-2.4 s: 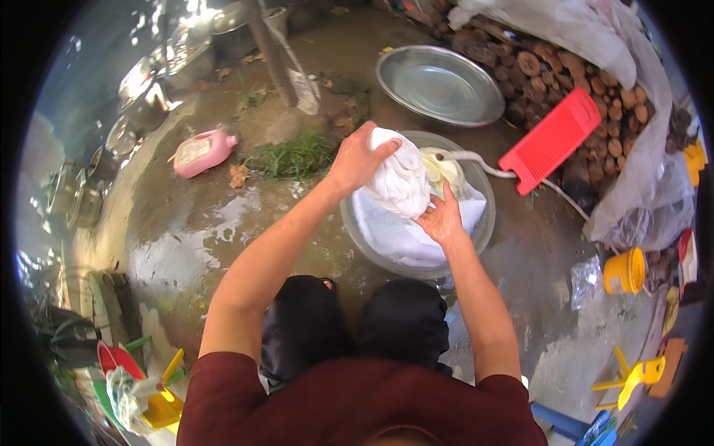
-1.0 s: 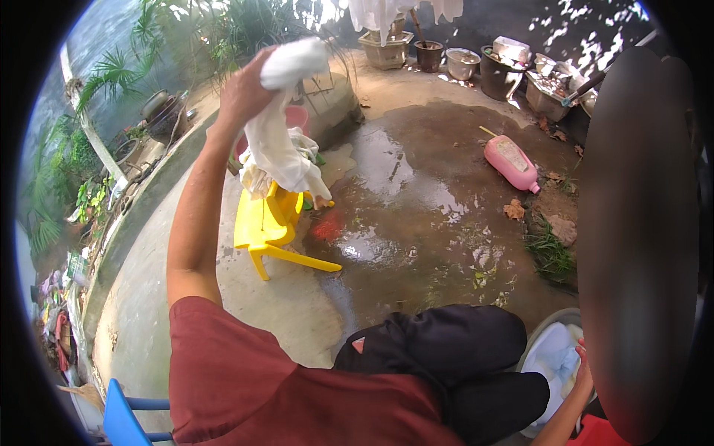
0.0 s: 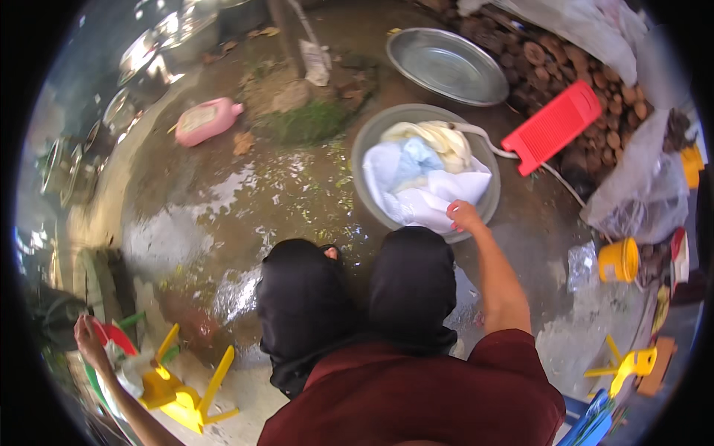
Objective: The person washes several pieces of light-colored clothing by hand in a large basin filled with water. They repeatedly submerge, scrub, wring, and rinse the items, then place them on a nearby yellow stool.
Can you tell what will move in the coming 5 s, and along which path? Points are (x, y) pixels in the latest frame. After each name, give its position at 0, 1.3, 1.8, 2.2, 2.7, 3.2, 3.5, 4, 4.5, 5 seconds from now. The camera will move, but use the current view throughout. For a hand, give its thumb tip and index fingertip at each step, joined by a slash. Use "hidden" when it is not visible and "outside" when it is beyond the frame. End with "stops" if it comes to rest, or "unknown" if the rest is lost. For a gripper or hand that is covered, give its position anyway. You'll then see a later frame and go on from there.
light blue patterned garment: (416, 158) (416, 158) (430, 187) (437, 195) (443, 186) (451, 183) (450, 182) (506, 132) (443, 188) (476, 131)
left hand: (88, 319)/(87, 314) (411, 199)/(410, 184) (400, 207)/(409, 199) (426, 194)/(428, 186) (379, 215)/(381, 203) (399, 196)/(405, 187) (374, 211)/(379, 200) (464, 124)/(449, 114) (410, 158)/(408, 149) (411, 50)/(418, 56)
right hand: (447, 213)/(447, 210) (447, 215)/(447, 211) (443, 220)/(441, 207) (432, 201)/(433, 194) (486, 214)/(489, 211) (438, 219)/(439, 211) (501, 196)/(501, 191) (614, 113)/(617, 105) (478, 244)/(478, 224) (579, 137)/(569, 129)

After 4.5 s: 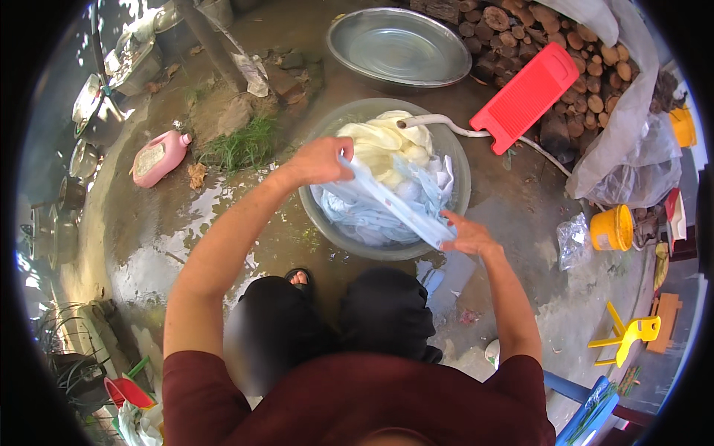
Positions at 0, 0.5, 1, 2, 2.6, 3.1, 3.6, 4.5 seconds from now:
light blue patterned garment: (390, 203) (405, 141) (446, 80) (377, 184) (408, 136) (379, 183) (391, 183) (393, 166)
left hand: (349, 173)/(345, 161) (305, 57)/(318, 61) outside (346, 200)/(341, 193) (304, 126)/(311, 110) (353, 208)/(356, 197) (387, 166)/(391, 155) (364, 150)/(371, 136)
right hand: (447, 246)/(445, 221) (553, 116)/(539, 106) unknown

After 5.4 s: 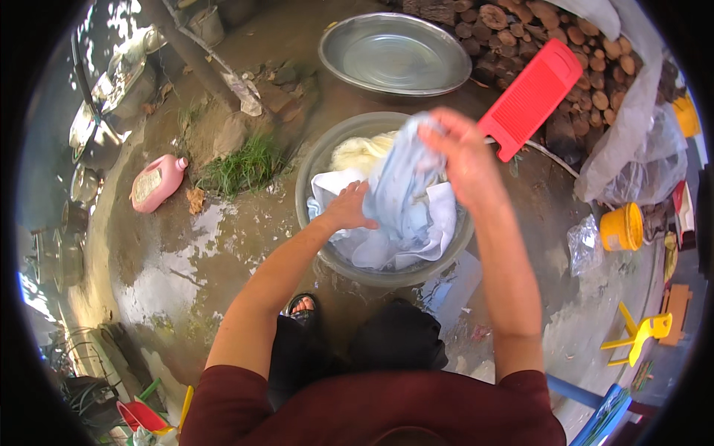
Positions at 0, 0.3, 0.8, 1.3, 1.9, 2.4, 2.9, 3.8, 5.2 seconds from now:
light blue patterned garment: (402, 184) (458, 160) (395, 169) (382, 191) (371, 203) (366, 219) (305, 203) outside outside
left hand: (374, 225)/(368, 183) (384, 182)/(383, 181) (354, 134)/(378, 125) (321, 149)/(350, 143) (345, 174)/(353, 164) (374, 190)/(385, 193) (248, 182)/(257, 169) unknown
right hand: (422, 130)/(416, 129) (604, 86)/(586, 66) (420, 185)/(415, 173) (428, 205)/(420, 184) (406, 187)/(396, 178) (352, 217)/(353, 199) (369, 199)/(365, 194) (330, 199)/(328, 196) (379, 178)/(375, 173)

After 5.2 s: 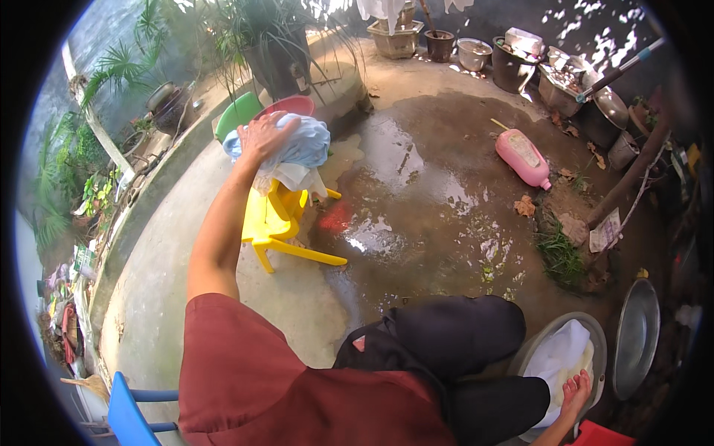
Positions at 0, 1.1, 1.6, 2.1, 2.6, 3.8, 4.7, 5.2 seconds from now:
light blue patterned garment: (288, 143) hidden hidden hidden hidden hidden hidden (493, 236)
pale yellow garment: (582, 362) (582, 362) (582, 362) (579, 373) (578, 366) (576, 380) (566, 427) (591, 401)
white mesh cloth: (554, 359) (554, 359) (537, 385) (528, 389) stops
left hand: (296, 124)/(284, 113) (546, 374)/(567, 366) (513, 369)/(519, 369) (549, 360)/(562, 358) (578, 342)/(583, 342) (575, 308)/(576, 302) (556, 370)/(564, 367) (614, 333)/(614, 330)
right hand: (584, 374)/(584, 369) (532, 401)/(549, 397) (520, 400)/(524, 395) (546, 364)/(548, 364) (550, 379)/(558, 377) (568, 432)/(574, 427) outside outside

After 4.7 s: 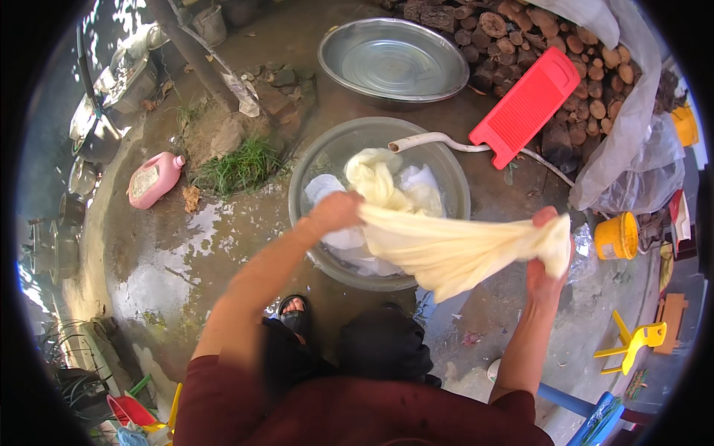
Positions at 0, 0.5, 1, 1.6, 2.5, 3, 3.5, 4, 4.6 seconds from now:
pale yellow garment: (441, 240) (414, 194) (382, 210) (427, 195) (380, 207) (415, 198) (392, 209) (354, 209) (362, 176)
left hand: (359, 217)/(360, 202) (316, 141)/(314, 138) (394, 244)/(397, 231) (357, 167)/(346, 159) (377, 226)/(376, 215) (385, 209)/(388, 208) (385, 241)/(379, 189) (322, 188)/(324, 162) (209, 91)/(208, 68)
right hand: (546, 239)/(540, 220) (535, 200)/(530, 185) (399, 244)/(395, 232) (557, 177)/(545, 148) (398, 234)/(391, 218) (458, 165)/(451, 142) (376, 225)/(373, 198) (402, 257)/(401, 228) (542, 109)/(532, 92)

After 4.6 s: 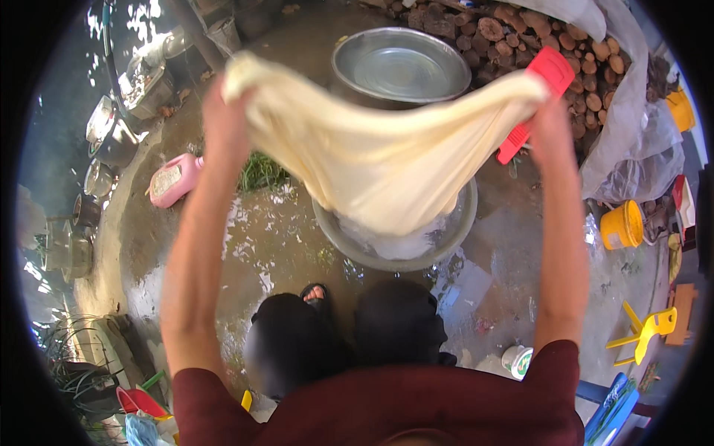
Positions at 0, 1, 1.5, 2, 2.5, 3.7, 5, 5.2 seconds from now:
pale yellow garment: (385, 156) (386, 201) (373, 197) (392, 132) (396, 183) (335, 176) (392, 203) (402, 197)
left hand: (256, 82)/(253, 64) (360, 211)/(361, 191) (363, 191)/(361, 165) (284, 91)/(285, 75) (331, 158)/(327, 142) (330, 144)/(331, 123) (359, 212)/(359, 195) (361, 206)/(359, 171)
right hand: (533, 96)/(523, 83) (380, 196)/(379, 180) (390, 227)/(398, 202) (522, 92)/(518, 79) (474, 168)/(485, 169) (387, 212)/(395, 195) (431, 222)/(428, 211) (457, 180)/(449, 167)

